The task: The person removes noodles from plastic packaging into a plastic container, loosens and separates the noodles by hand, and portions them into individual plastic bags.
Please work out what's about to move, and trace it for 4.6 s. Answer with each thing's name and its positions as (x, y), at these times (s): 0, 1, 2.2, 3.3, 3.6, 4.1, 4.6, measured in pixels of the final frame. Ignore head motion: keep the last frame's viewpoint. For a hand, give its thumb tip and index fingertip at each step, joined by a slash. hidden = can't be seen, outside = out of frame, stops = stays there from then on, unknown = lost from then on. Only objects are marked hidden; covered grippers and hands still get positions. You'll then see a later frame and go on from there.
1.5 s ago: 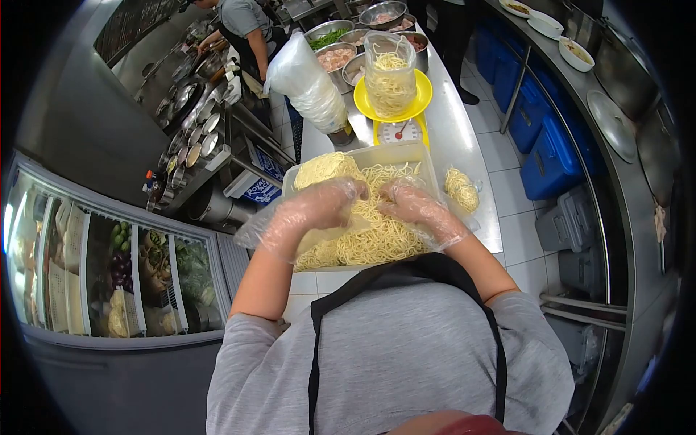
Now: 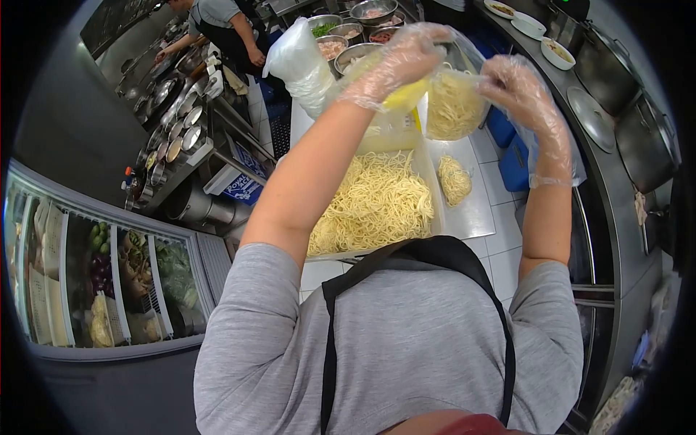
clear plastic bag of noodles: (454, 100) (441, 143) (444, 148) (438, 146) stops
clear plastic portion bag with blue mark: hidden hidden hidden (290, 41) (275, 32) (252, 13) (376, 168)
left hand: (436, 60)/(448, 37) (303, 113)/(303, 82) (269, 69)/(260, 68) (275, 42)/(274, 39) (246, 24)/(248, 24) (202, 3)/outside (388, 209)/(391, 181)
right hand: (480, 91)/(490, 86) (463, 161)/(468, 134) (452, 151)/(457, 134) (439, 152)/(450, 109) (428, 136)/(440, 95) (403, 148)/(405, 115) (411, 147)/(399, 137)

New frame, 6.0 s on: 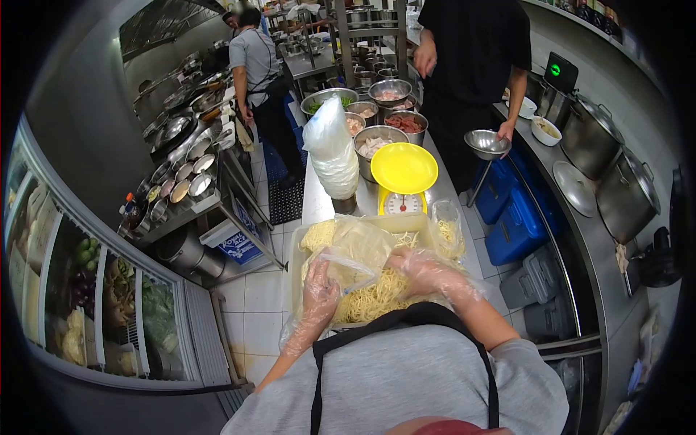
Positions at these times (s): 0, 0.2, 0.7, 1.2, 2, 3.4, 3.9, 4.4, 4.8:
clear plastic portion bag with blue mark: (357, 252) (354, 252) (336, 239) (365, 205) (323, 219) (349, 269) (395, 285) (387, 267) (392, 252)
large handful of yellow noodles: hidden hidden (379, 275) (383, 251) (369, 268) (409, 239) (389, 200) (391, 258) (392, 248)
left hand: (328, 282)/(328, 252) (329, 282)/(326, 251) (326, 276)/(307, 254) (382, 272)/(373, 238) (336, 275)/(314, 239) (302, 273)/(309, 257) (379, 273)/(376, 265) (389, 263)/(392, 247) (395, 284)/(413, 258)
right hand: (406, 287)/(386, 265) (395, 286)/(380, 270) (396, 286)/(382, 266) (395, 257)/(387, 239) (409, 280)/(396, 255) (407, 247)/(407, 220) (398, 218)/(396, 171) (387, 281)/(379, 262) (383, 280)/(377, 266)

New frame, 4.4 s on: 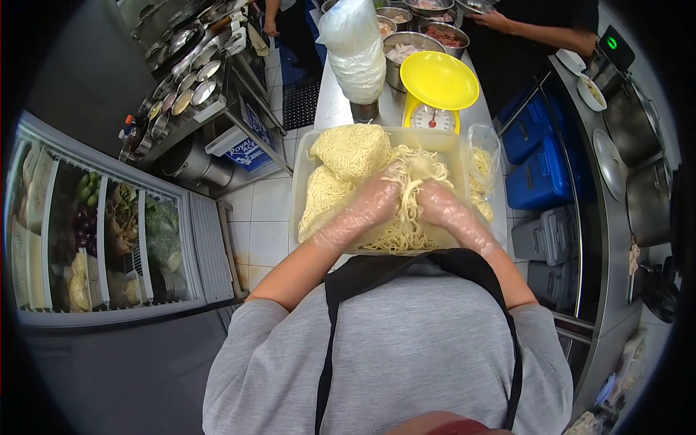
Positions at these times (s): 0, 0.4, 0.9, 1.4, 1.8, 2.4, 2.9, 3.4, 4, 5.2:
clear plastic portion bag with blue mark: (409, 190) (418, 173) (411, 168) (407, 168) (413, 165) (389, 172) (401, 176) (384, 178) (388, 176) (461, 117)
large handful of yellow noodles: (414, 179) (418, 169) (413, 168) (412, 162) (415, 156) (391, 172) (407, 172) (385, 176) (388, 173) (456, 133)
left hand: (413, 186)/(418, 167) (416, 213)/(442, 186) (398, 172)/(393, 130) (370, 171)/(372, 126) (381, 183)/(381, 129) (367, 183)/(363, 139) (365, 191)/(365, 143) (380, 199)/(379, 150) (369, 192)/(368, 143) (446, 72)/(439, 50)
right hand: (406, 207)/(400, 182) (402, 205)/(396, 186) (425, 194)/(420, 139) (452, 161)/(444, 151) (428, 124)/(406, 94) (406, 191)/(411, 168) (448, 188)/(447, 167) (384, 188)/(378, 151) (396, 197)/(389, 147) (419, 207)/(419, 199)

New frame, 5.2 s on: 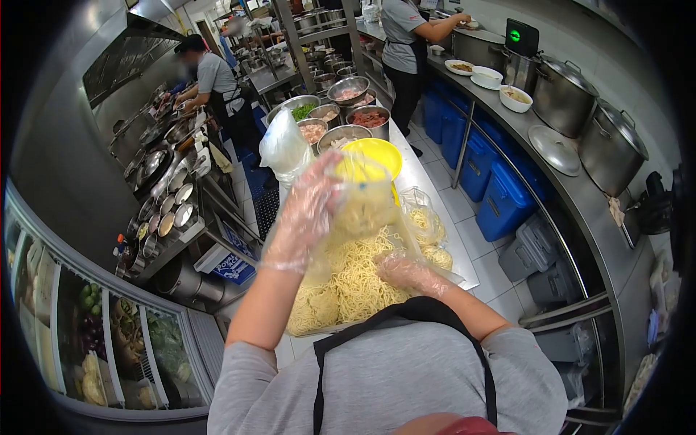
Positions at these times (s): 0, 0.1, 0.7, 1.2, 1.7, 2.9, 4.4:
clear plastic portion bag with blue mark: (363, 198) (362, 167) (373, 156) (373, 155) (371, 155) (379, 142) (366, 161)
large handful of yellow noodles: (363, 211) (361, 183) (373, 166) (373, 166) (371, 164) hidden (366, 170)
left hand: (337, 173)/(336, 153) (340, 138)/(337, 121) (356, 125)/(354, 119) (356, 133)/(350, 120) (353, 123)/(355, 122) (375, 117)/(367, 107) (353, 138)/(347, 132)

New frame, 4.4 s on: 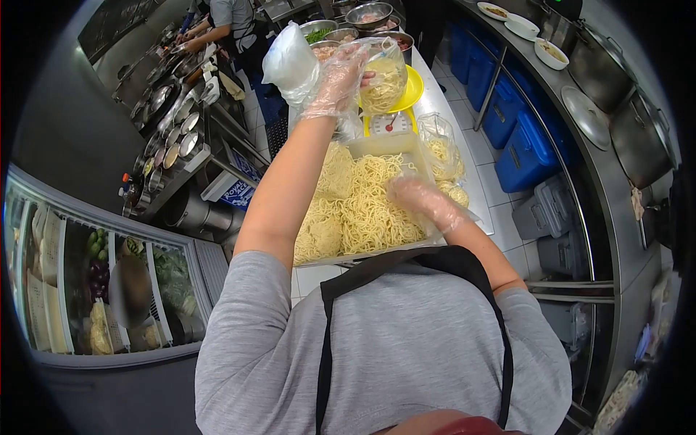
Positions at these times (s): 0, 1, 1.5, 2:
clear plastic portion bag with blue mark: (382, 78) (365, 74) stops
large handful of yellow noodles: (382, 87) (365, 83) stops
small bunch of noodle strands: hidden (380, 150) (349, 9) outside
left hand: (368, 52)/(362, 47) (398, 181)/(407, 152) (392, 226)/(394, 205) unknown
right hand: (392, 192)/(393, 191) (374, 119)/(379, 113) outside outside

